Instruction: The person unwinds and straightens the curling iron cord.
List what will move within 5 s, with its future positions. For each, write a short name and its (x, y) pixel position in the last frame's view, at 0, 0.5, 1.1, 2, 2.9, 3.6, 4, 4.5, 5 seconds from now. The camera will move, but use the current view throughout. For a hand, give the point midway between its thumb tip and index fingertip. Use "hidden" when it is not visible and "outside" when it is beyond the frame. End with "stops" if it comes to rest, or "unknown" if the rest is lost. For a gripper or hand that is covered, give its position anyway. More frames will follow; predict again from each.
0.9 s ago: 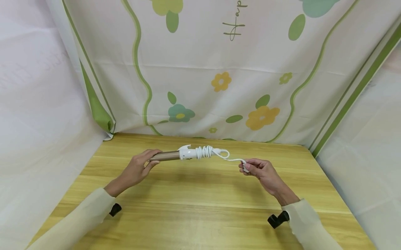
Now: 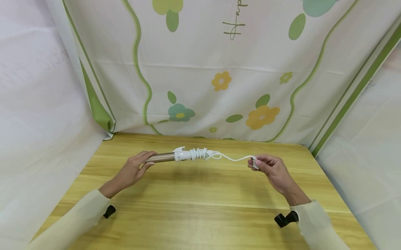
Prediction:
right hand: (255, 162) (251, 174) (246, 177) (237, 178) (250, 160) (252, 177) (250, 188) (250, 190) (255, 188)

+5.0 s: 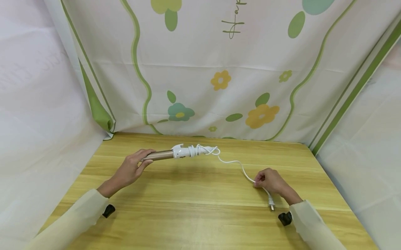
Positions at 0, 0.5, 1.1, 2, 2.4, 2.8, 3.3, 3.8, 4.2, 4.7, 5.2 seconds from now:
right hand: (256, 186) (259, 186) (235, 166) (232, 162) (236, 152) (238, 154) (227, 181) (226, 177) (231, 158) (239, 147) (239, 156)

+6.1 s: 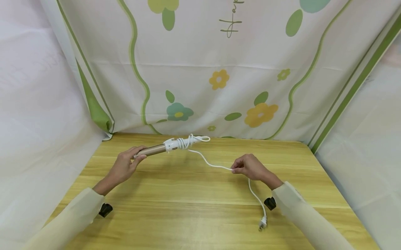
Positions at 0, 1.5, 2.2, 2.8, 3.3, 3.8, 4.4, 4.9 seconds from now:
right hand: (233, 173) (257, 200) (267, 177) (257, 165) (215, 154) (205, 147) (208, 149) (215, 142)

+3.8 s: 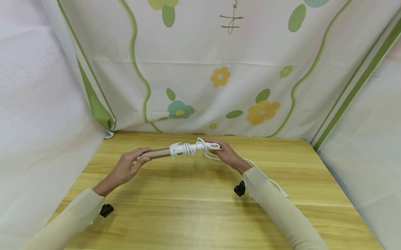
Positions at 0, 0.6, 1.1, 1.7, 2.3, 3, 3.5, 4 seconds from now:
white and gold curling iron with cord: (177, 149) (175, 149) (171, 149) (170, 147) (174, 154) (168, 143) (172, 153) (169, 147)
left hand: (149, 155) (148, 156) (144, 156) (143, 153) (146, 158) (141, 150) (145, 156) (142, 152)
right hand: (206, 146) (209, 149) (215, 141) (216, 158) (224, 135) (221, 156) (223, 139) (225, 145)

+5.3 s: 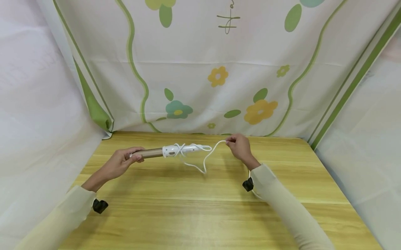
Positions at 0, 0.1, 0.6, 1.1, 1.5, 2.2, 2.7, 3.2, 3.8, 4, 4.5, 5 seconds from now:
right hand: (226, 142) (224, 146) (218, 154) (206, 159) (197, 180) (201, 172) (201, 166) (209, 140) (208, 146) (207, 158) (213, 151) (220, 128)

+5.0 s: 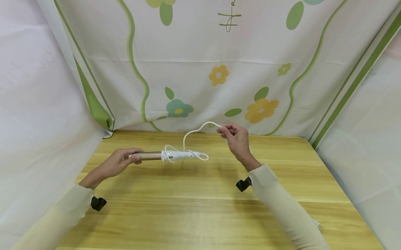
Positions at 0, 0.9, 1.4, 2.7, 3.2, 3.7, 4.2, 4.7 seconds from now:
white and gold curling iron with cord: (167, 156) (161, 143) (159, 141) (159, 142) (157, 146) (149, 151) (138, 156) (130, 163)
left hand: (140, 156) (134, 149) (132, 147) (133, 148) (129, 151) (120, 159) (112, 171) (106, 179)
right hand: (220, 128) (213, 154) (214, 165) (175, 163) (190, 144) (196, 143) (196, 151) (188, 153)

